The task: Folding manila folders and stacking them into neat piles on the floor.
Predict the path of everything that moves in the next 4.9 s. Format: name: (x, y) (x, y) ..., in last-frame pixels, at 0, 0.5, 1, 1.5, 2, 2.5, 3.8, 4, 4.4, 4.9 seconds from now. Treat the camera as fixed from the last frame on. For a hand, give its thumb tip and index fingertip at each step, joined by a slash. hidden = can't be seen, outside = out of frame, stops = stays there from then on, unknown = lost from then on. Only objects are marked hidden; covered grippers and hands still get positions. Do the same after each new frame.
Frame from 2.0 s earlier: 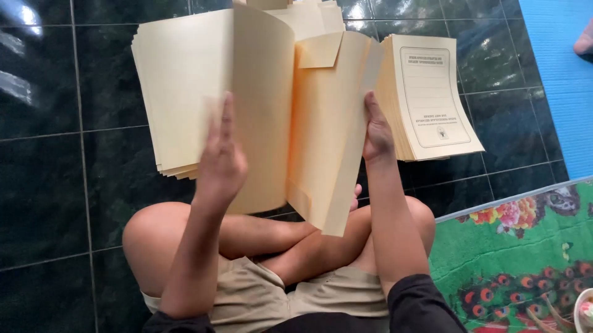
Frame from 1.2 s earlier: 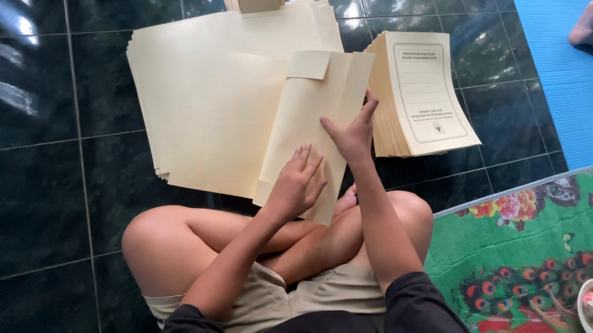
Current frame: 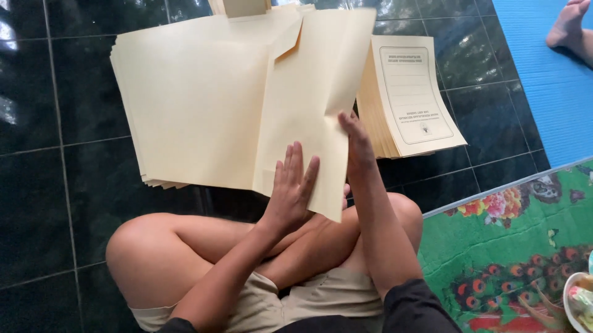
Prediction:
cream manila folder with printed cover: (269, 116) (261, 112) (265, 109) (269, 112) (267, 122) (263, 119) (246, 120) (243, 123) (234, 124) (227, 117)
left hand: (319, 203)/(317, 157) (292, 178)/(298, 141) (292, 181)/(297, 142) (290, 182)/(311, 142) (296, 198)/(321, 167) (294, 182)/(314, 156) (314, 193)/(300, 147) (284, 172)/(281, 148) (279, 177)/(273, 148) (275, 175)/(268, 146)
right hand: (342, 114)/(336, 99) (330, 146)/(316, 133) (328, 153)/(326, 133) (328, 142)/(331, 124) (340, 129)/(343, 115) (330, 119)/(332, 109) (352, 127)/(360, 114) (335, 127)/(343, 109) (270, 112)/(276, 98) (240, 78)/(252, 60)

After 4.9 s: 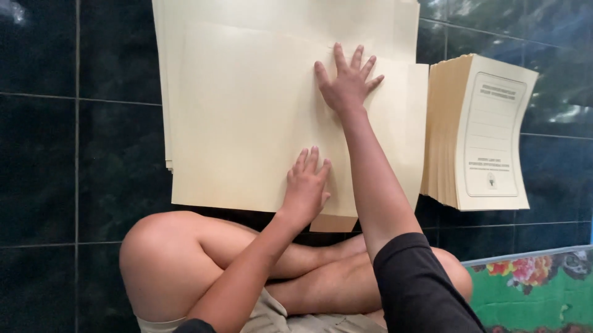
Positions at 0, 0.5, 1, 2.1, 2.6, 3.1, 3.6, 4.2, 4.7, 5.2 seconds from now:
cream manila folder with printed cover: (296, 123) (295, 123) (299, 120) (303, 110) (296, 87) (292, 82) (296, 75) stops
cream manila folder with printed cover: (494, 132) (494, 132) (494, 132) (494, 132) (494, 132) (494, 132) (494, 132) (494, 132) (515, 153) (398, 105)
left hand: (323, 195)/(326, 161) (319, 193)/(323, 159) (323, 193)/(326, 160) (319, 210)/(326, 190) (328, 183)/(335, 166) (330, 182)/(332, 162) (469, 229)/(472, 219) (481, 225)/(494, 211) (533, 219)/(526, 211) (348, 171)/(365, 170)
right hand: (317, 66)/(337, 45) (326, 60)/(329, 51) (349, 74)/(374, 62) (409, 194)/(427, 172) (421, 160)/(419, 153) (410, 161)/(412, 148) (554, 215)/(564, 202) outside outside outside

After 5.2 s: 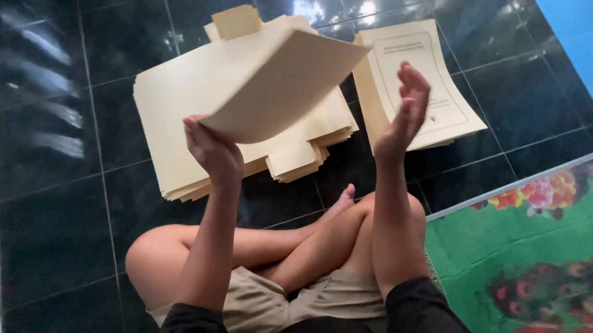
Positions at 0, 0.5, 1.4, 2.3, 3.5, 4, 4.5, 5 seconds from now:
cream manila folder with printed cover: (278, 88) (270, 105) (276, 78) (254, 116) (245, 105) (217, 116) (221, 116) (223, 121)
left hand: (184, 122)/(205, 121) (175, 106)/(155, 100) (242, 127)/(272, 133) (270, 181)/(257, 160) (190, 162)/(190, 135) (248, 170)/(240, 148) (267, 176)/(254, 153) (268, 177)/(259, 158)
right hand: (410, 100)/(408, 68) (351, 104)/(369, 81) (260, 166)/(249, 152) (285, 150)/(302, 138) (277, 174)/(282, 141) (277, 169)/(284, 138) (287, 176)/(295, 167) (290, 173)/(292, 154)

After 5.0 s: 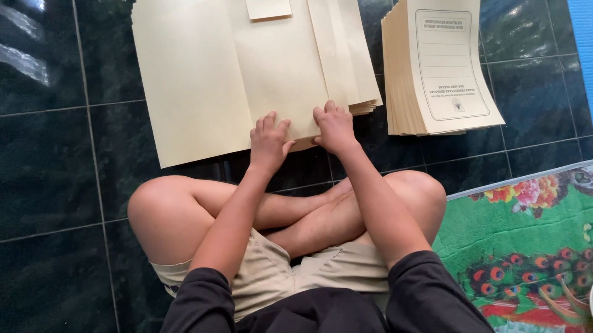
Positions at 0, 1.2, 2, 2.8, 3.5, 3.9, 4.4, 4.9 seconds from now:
cream manila folder with printed cover: (243, 72) (240, 71) (249, 80) (247, 75) (248, 71) (247, 79) (252, 85) (252, 89)
left hand: (293, 142)/(287, 121) (316, 150)/(298, 119) (317, 164)/(335, 146) (310, 166)/(333, 155) (306, 150)/(331, 134) (331, 163)/(331, 136) (302, 152)/(296, 115) (302, 143)/(296, 118)
right hand: (315, 142)/(322, 122) (357, 117)/(353, 107) (349, 95)/(347, 87) (346, 81)/(341, 69) (338, 88)/(341, 77) (345, 129)/(357, 103) (364, 110)/(369, 78) (329, 96)/(327, 80)

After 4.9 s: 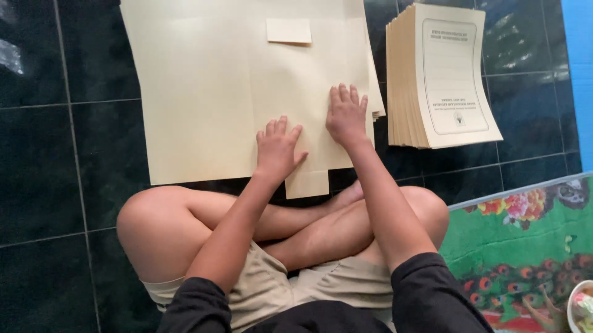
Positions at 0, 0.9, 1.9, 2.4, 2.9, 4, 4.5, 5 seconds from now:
cream manila folder with printed cover: (254, 95) (259, 111) (260, 115) (258, 115) (257, 113) (247, 75) (250, 64) (247, 68)
left hand: (303, 154)/(299, 128) (287, 143)/(279, 100) (288, 143)/(269, 100) (288, 144)/(269, 101) (294, 145)/(276, 113) (272, 152)/(280, 130) (277, 128)/(281, 108) (282, 125)/(282, 105)
right hand: (334, 107)/(332, 89) (264, 40)/(283, 21) (266, 43)/(265, 25) (266, 44)/(270, 23) (292, 89)/(302, 66) (342, 140)/(360, 121) (336, 128)/(355, 111) (336, 122)/(349, 99)

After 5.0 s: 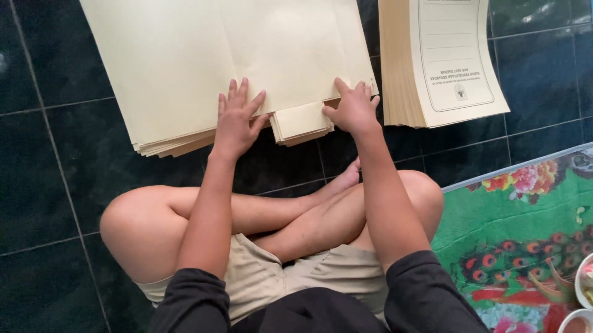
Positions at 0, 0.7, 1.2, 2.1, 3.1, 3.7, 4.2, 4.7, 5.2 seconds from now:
cream manila folder with printed cover: (232, 54) (231, 48) (227, 45) (219, 37) stops
cream manila folder with printed cover: (451, 50) (451, 50) (451, 50) (451, 50) (500, 66) (325, 99) (302, 108) (317, 106) (293, 92)
left hand: (267, 116)/(265, 93) (276, 124)/(271, 138) (301, 128)/(287, 138) (434, 129)/(448, 111) (525, 51)/(540, 46) (437, 13)/(431, 16) (393, 144)/(368, 83) (375, 128)/(358, 71) (253, 128)/(276, 75)
right hand: (325, 108)/(339, 81) (329, 101)/(343, 119) (323, 106)/(333, 123) (468, 104)/(461, 100) (524, 113)/(532, 103) (363, 123)/(379, 88) (399, 57)/(373, 70) (376, 66)/(360, 67) (384, 60)/(374, 60)

